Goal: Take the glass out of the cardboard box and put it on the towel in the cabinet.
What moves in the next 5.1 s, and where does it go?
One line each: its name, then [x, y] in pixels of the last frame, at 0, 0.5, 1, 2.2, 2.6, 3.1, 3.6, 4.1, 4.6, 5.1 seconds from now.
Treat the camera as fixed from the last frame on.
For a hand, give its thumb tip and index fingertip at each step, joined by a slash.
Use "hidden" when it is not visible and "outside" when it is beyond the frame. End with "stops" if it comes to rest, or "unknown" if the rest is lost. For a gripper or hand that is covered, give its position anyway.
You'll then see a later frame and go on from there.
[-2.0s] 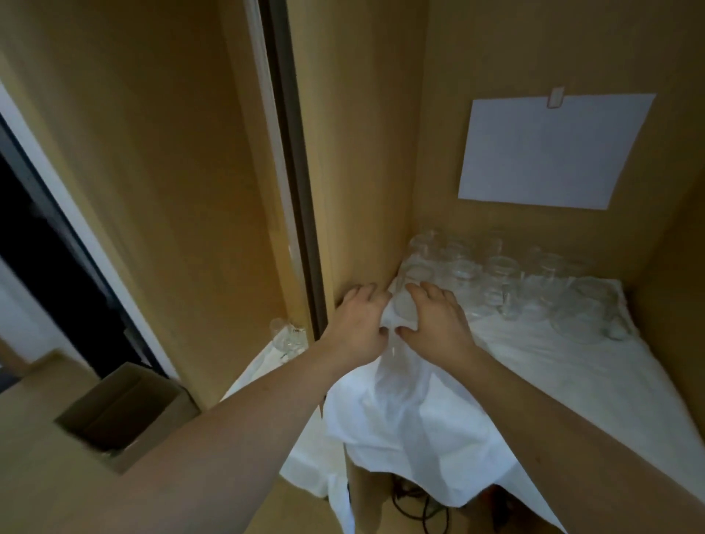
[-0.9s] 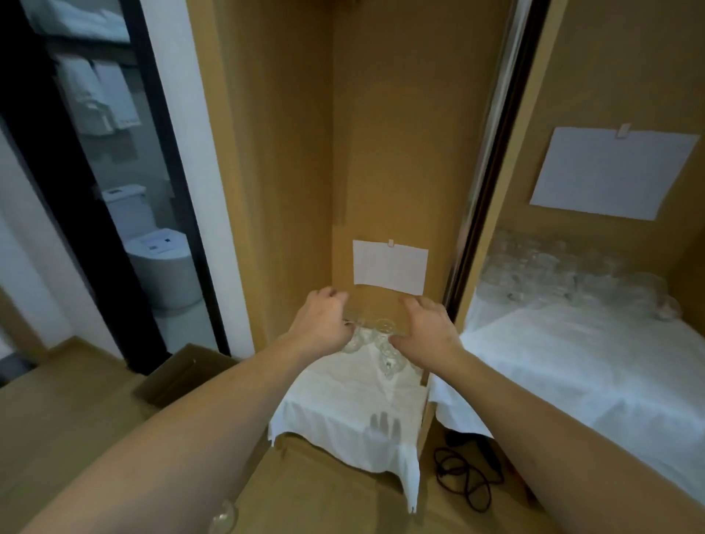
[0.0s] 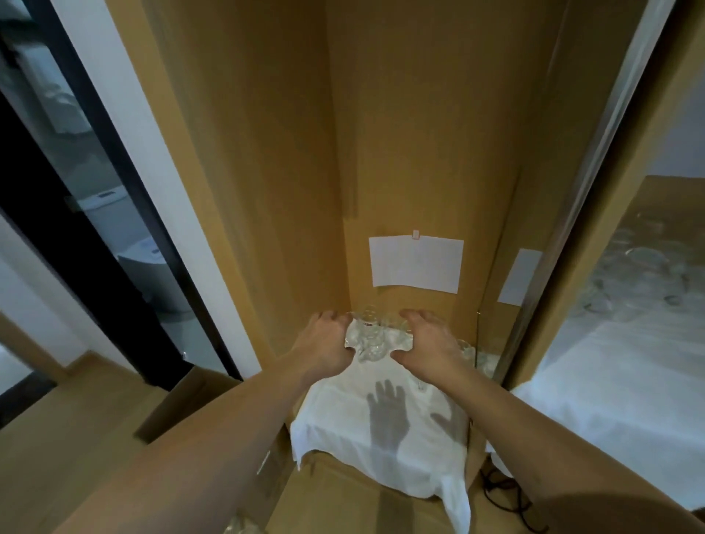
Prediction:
dimpled glass mug: hidden [373, 342] [373, 342] [373, 342] [373, 342] [368, 344] [368, 330] [347, 261] [313, 196] [298, 207]
dimpled glass mug: [425, 367] [425, 367] [425, 367] [425, 367] [425, 367] [426, 367] [413, 360] [408, 287] [397, 218] [387, 225]
left hand: [351, 347]/[348, 313] [335, 324]/[335, 300] [328, 340]/[330, 320] [369, 337]/[361, 331] [370, 350]/[361, 350] [373, 356]/[369, 363] [372, 333]/[368, 345] [351, 253]/[350, 273] [305, 185]/[311, 202] [283, 204]/[279, 219]
right hand: [392, 351]/[400, 311] [369, 338]/[386, 304] [355, 378]/[381, 353] [403, 368]/[420, 375] [406, 376]/[415, 379] [408, 374]/[411, 380] [400, 359]/[402, 366] [395, 283]/[391, 297] [386, 215]/[376, 239] [380, 232]/[366, 260]

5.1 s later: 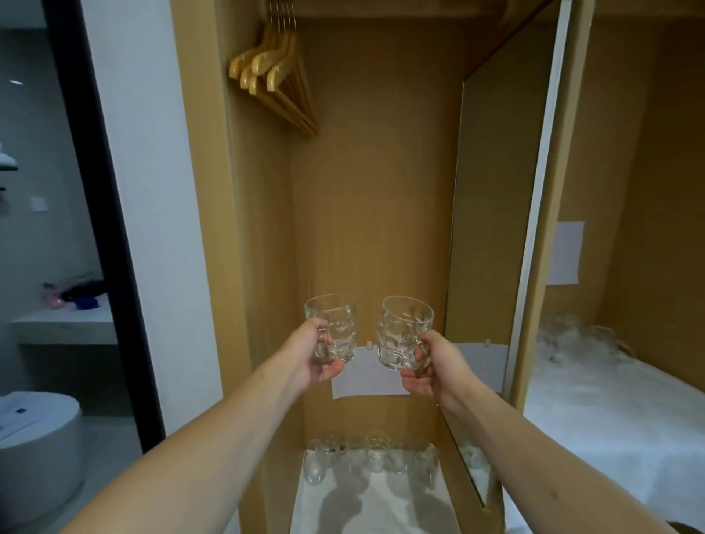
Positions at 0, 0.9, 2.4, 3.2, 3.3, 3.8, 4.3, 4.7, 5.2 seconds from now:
dimpled glass mug: [333, 328] [544, 436] [619, 358] [624, 358] [626, 358] [620, 356] [616, 360] stops
dimpled glass mug: [404, 333] [591, 429] [651, 378] [621, 375] stops
left hand: [332, 326]/[331, 338] [508, 425]/[515, 450] [592, 367]/[600, 376] [610, 381]/[614, 392] [615, 380]/[609, 395] [619, 379]/[570, 367] [604, 395]/[566, 363] [580, 375]/[572, 354] [593, 372]/[578, 351]
right hand: [419, 336]/[416, 358] [627, 436]/[642, 469] [666, 381]/[666, 397] [655, 390]/[644, 378] [653, 394]/[634, 369] [640, 395]/[618, 379] [644, 402]/[626, 381] [639, 399]/[629, 377] [639, 400]/[621, 379]

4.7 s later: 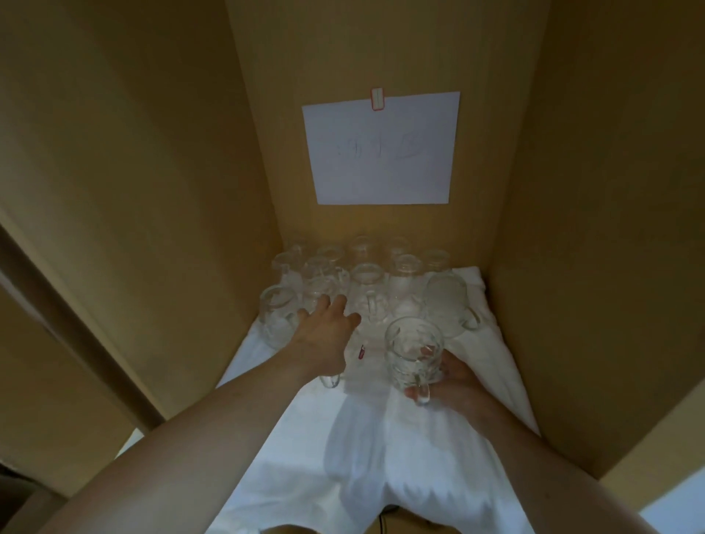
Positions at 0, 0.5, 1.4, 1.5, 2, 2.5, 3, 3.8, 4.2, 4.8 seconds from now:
dimpled glass mug: [336, 352] [343, 354] [352, 334] [353, 333] [356, 328] [352, 327] [351, 325] [359, 325] stops
dimpled glass mug: [414, 353] [417, 354] [416, 352] [418, 348] [417, 335] [409, 333] [405, 325] stops
left hand: [331, 357]/[351, 322] [357, 353]/[373, 316] [359, 321]/[367, 305] [360, 319]/[369, 304] [373, 313]/[368, 300] [382, 308]/[360, 294] [378, 320]/[361, 294] [380, 322]/[369, 286] [360, 348]/[341, 307] [267, 416]/[247, 369]
right hand: [409, 398]/[414, 363] [408, 399]/[413, 362] [410, 401]/[415, 371] [411, 393]/[424, 356] [431, 361]/[431, 306] [418, 340]/[390, 301] [402, 342]/[411, 286] [401, 349]/[408, 300] [379, 362]/[381, 315] [292, 419]/[296, 363]

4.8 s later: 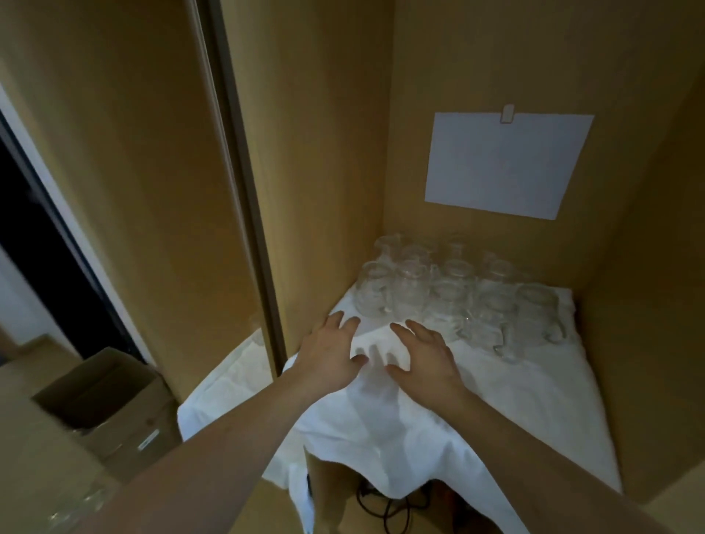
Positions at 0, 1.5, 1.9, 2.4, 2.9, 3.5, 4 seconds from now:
left hand: [367, 352]/[356, 314] [174, 338]/[173, 315] [186, 327]/[186, 308] [168, 306]/[175, 286] [182, 306]/[191, 290] [235, 301]/[238, 292] [254, 319]/[254, 308]
right hand: [386, 360]/[395, 320] [189, 352]/[210, 324] [196, 338]/[216, 315] [178, 322]/[203, 305] [188, 322]/[216, 308] [243, 315]/[265, 310] [268, 333]/[288, 328]

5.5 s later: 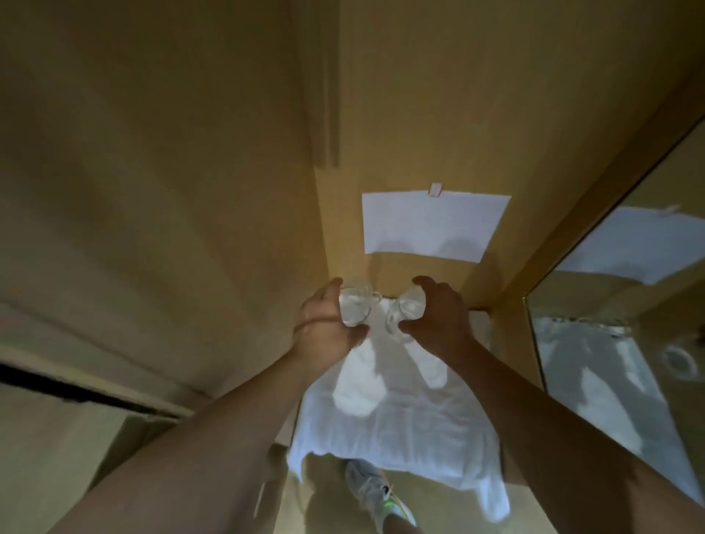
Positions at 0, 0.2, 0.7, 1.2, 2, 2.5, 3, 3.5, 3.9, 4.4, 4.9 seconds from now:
tall clear glass tumbler: [354, 305] [350, 287] [317, 258] outside outside hidden outside outside outside outside outside
tall clear glass tumbler: [409, 309] [427, 294] [504, 266] outside hidden hidden hidden hidden outside outside outside
left hand: [368, 326]/[340, 280] [368, 301]/[327, 240] [383, 232]/[251, 135] unknown
right hand: [397, 324]/[412, 280] [409, 299]/[446, 239] [500, 207]/[658, 117] unknown

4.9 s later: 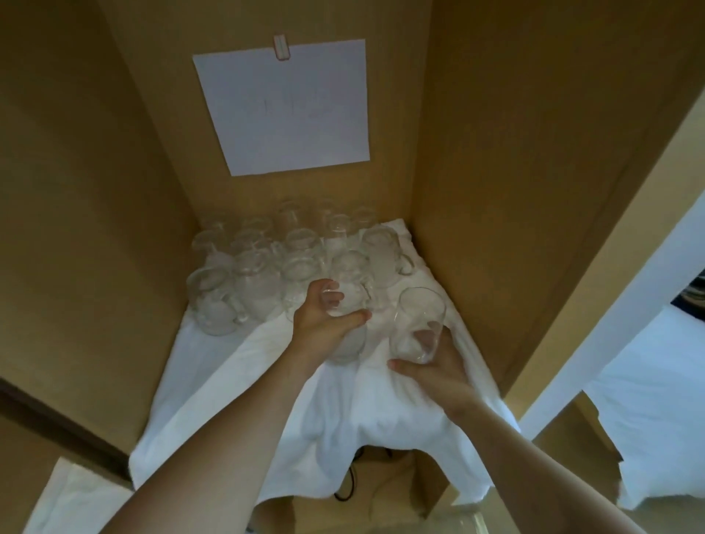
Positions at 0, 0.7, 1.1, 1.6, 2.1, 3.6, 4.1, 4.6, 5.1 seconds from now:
tall clear glass tumbler: [345, 324] [341, 321] [337, 320] [340, 320] [347, 324] [250, 322] [192, 322] [187, 330] [193, 330]
tall clear glass tumbler: [416, 327] [418, 295] [391, 282] [387, 275] [394, 274] stops
left hand: [371, 314]/[339, 287] [364, 306]/[339, 281] [360, 306]/[337, 280] [363, 308]/[338, 279] [374, 316]/[342, 285] [215, 365]/[182, 341] [204, 385]/[189, 358] [204, 395]/[201, 379] [204, 386]/[188, 363]
right hand: [387, 363]/[416, 327] [403, 316]/[428, 270] [402, 296]/[392, 248] [388, 293]/[390, 233] [388, 333]/[402, 305] [247, 353]/[258, 286] [185, 352]/[183, 292] [177, 345]/[177, 285] [232, 380]/[241, 311]

